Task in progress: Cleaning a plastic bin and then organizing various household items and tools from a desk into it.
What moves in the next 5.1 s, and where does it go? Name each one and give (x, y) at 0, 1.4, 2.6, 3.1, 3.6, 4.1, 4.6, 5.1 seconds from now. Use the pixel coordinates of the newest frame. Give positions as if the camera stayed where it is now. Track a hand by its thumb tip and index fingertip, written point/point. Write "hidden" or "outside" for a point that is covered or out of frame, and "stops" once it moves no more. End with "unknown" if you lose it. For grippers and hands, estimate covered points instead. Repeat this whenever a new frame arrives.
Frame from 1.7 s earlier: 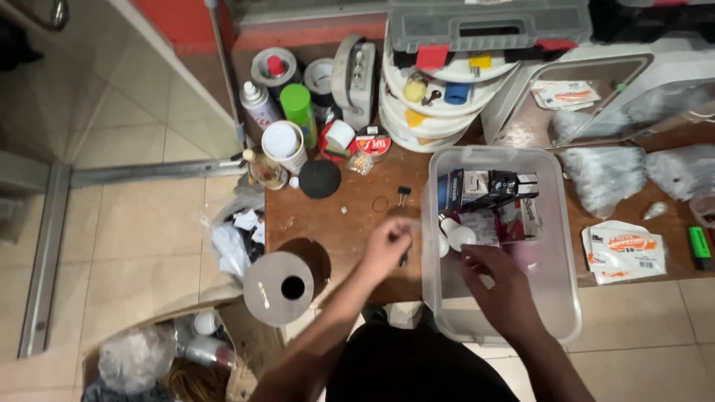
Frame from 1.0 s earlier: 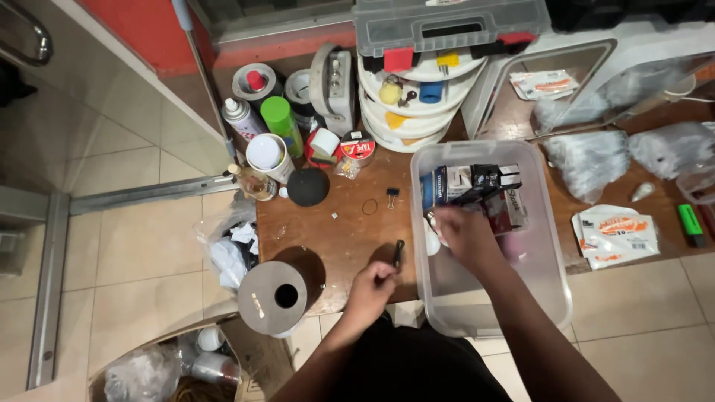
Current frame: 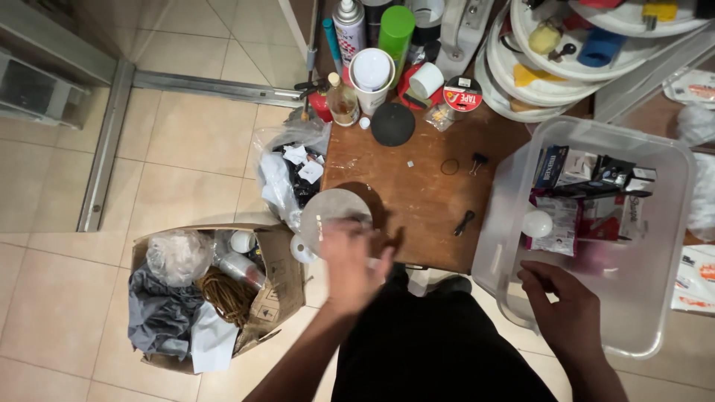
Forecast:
clear plastic bin: (587, 234) (586, 236) (613, 245) (587, 239) (590, 239) (595, 240) (595, 238) (590, 237)
brown cylindrical tissue holder: (338, 218) (363, 167) (368, 171) stops
small red and blue item: hidden outside (667, 221) (574, 200) (545, 197) (535, 196) (525, 191) (512, 191)
left hand: (392, 253)/(380, 236) (402, 201)/(391, 160) (591, 309)/(589, 287) (562, 298)/(551, 275) (562, 296)/(548, 281) (562, 297)/(547, 281) (556, 299)/(537, 280) (548, 292)/(535, 265)
right hand: (524, 275)/(527, 263) (656, 331)/(656, 318) (688, 222)/(693, 212) (586, 201)/(583, 192) (560, 199)/(566, 186) (541, 201)/(551, 189) (529, 196)/(545, 193) (527, 197)/(533, 187)

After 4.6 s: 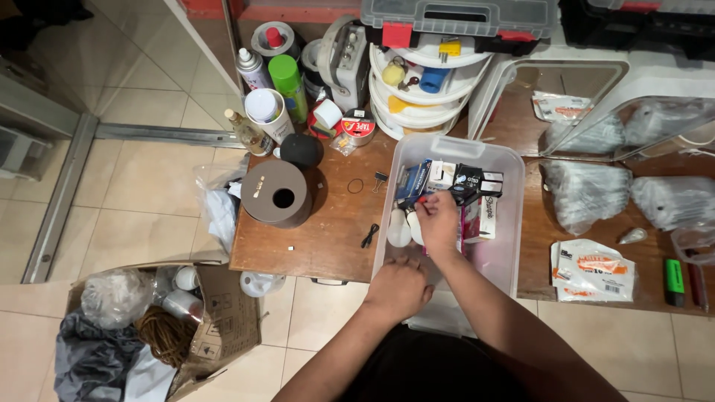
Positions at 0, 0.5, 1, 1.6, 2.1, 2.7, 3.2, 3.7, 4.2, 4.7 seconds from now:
pack of white envelopes with orange label: (592, 271) (592, 271) (592, 271) (592, 271) (592, 271) (581, 279) (593, 273) (592, 260) (657, 300) (438, 389)
left hand: (430, 292)/(417, 277) (429, 288)/(419, 265) (425, 270)/(426, 229) (435, 247)/(425, 216) (475, 258)/(462, 240) (585, 317)/(579, 317) (596, 294)/(589, 282) (590, 270)/(582, 261) (663, 324)/(660, 308) outside
right hand: (414, 205)/(426, 201) (414, 206)/(420, 197) (415, 205)/(422, 205) (417, 210)/(422, 202) (584, 276)/(591, 261) (599, 289)/(607, 263) (610, 290)/(604, 266) (602, 271)/(603, 259) (670, 300)/(689, 293) (474, 373)/(461, 359)

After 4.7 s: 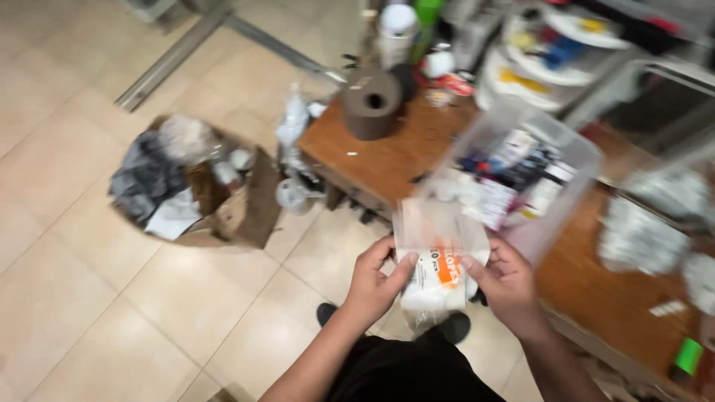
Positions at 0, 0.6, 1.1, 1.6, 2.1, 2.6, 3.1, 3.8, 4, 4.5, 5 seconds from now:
pack of white envelopes with orange label: (439, 259) (266, 244) (136, 232) (8, 232) outside outside outside outside outside outside outside
left hand: (416, 262)/(416, 247) (228, 259)/(227, 246) (98, 251)/(100, 245) outside outside outside outside outside outside outside outside
right hand: (474, 266)/(469, 249) (281, 246)/(277, 239) (131, 216)/(127, 215) (15, 208)/(16, 204) outside outside outside outside outside outside outside

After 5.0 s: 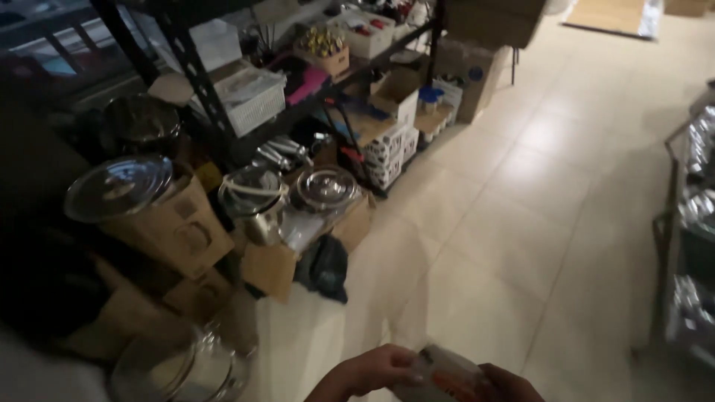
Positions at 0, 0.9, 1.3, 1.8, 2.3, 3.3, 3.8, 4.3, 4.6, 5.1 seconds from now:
pack of white envelopes with orange label: (447, 377) (437, 139) (434, 99) (421, 57) (394, 23) hidden hidden hidden hidden hidden
left hand: (414, 372)/(417, 373) (420, 119)/(421, 125) (425, 86)/(422, 90) (413, 58)/(414, 66) (406, 49)/(408, 56) (440, 113)/(449, 115) (452, 150)/(453, 154) (464, 231)/(463, 235) (475, 320)/(470, 310) outside
right hand: (480, 372)/(474, 372) (462, 150)/(458, 155) (457, 101)/(449, 106) (440, 53)/(435, 60) (409, 24)/(406, 27) (428, 104)/(425, 113) unknown

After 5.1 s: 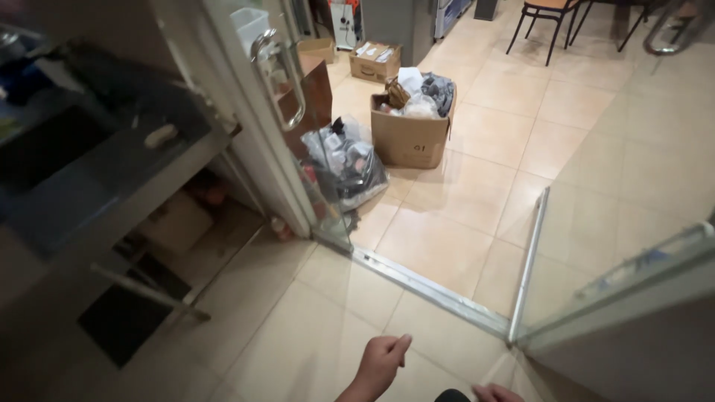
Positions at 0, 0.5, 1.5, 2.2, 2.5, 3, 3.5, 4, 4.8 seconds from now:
left hand: (409, 341)/(401, 363) (468, 200)/(465, 205) (521, 43)/(516, 56) (486, 9)/(489, 17) outside/(464, 0) outside (395, 13)/(397, 14) outside (297, 4)/(304, 4)

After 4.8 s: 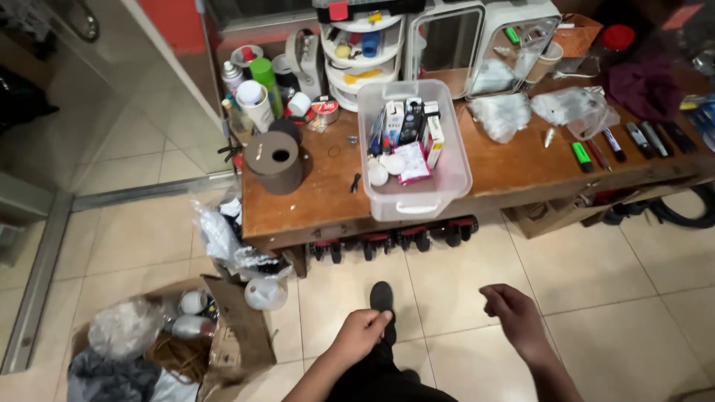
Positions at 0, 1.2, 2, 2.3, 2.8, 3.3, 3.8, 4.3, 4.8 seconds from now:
clear bag of wrapped white items: (499, 115) (499, 115) (499, 115) (506, 112) (531, 101) (582, 93) (569, 104) (567, 90) (457, 91)
left hand: (390, 316)/(380, 336) (478, 184)/(474, 173) (530, 140)/(524, 140) (548, 138)/(540, 139) (550, 121)/(541, 126) (562, 106)/(548, 109) (548, 116)/(531, 117) (544, 109)/(531, 104) (418, 144)/(400, 135)
right hand: (487, 292)/(479, 293) (454, 183)/(464, 167) (516, 172)/(515, 173) (508, 120)/(503, 125) (527, 113)/(525, 110) (571, 101)/(555, 109) (560, 124)/(544, 129) (559, 116)/(535, 124) (454, 113)/(434, 106)

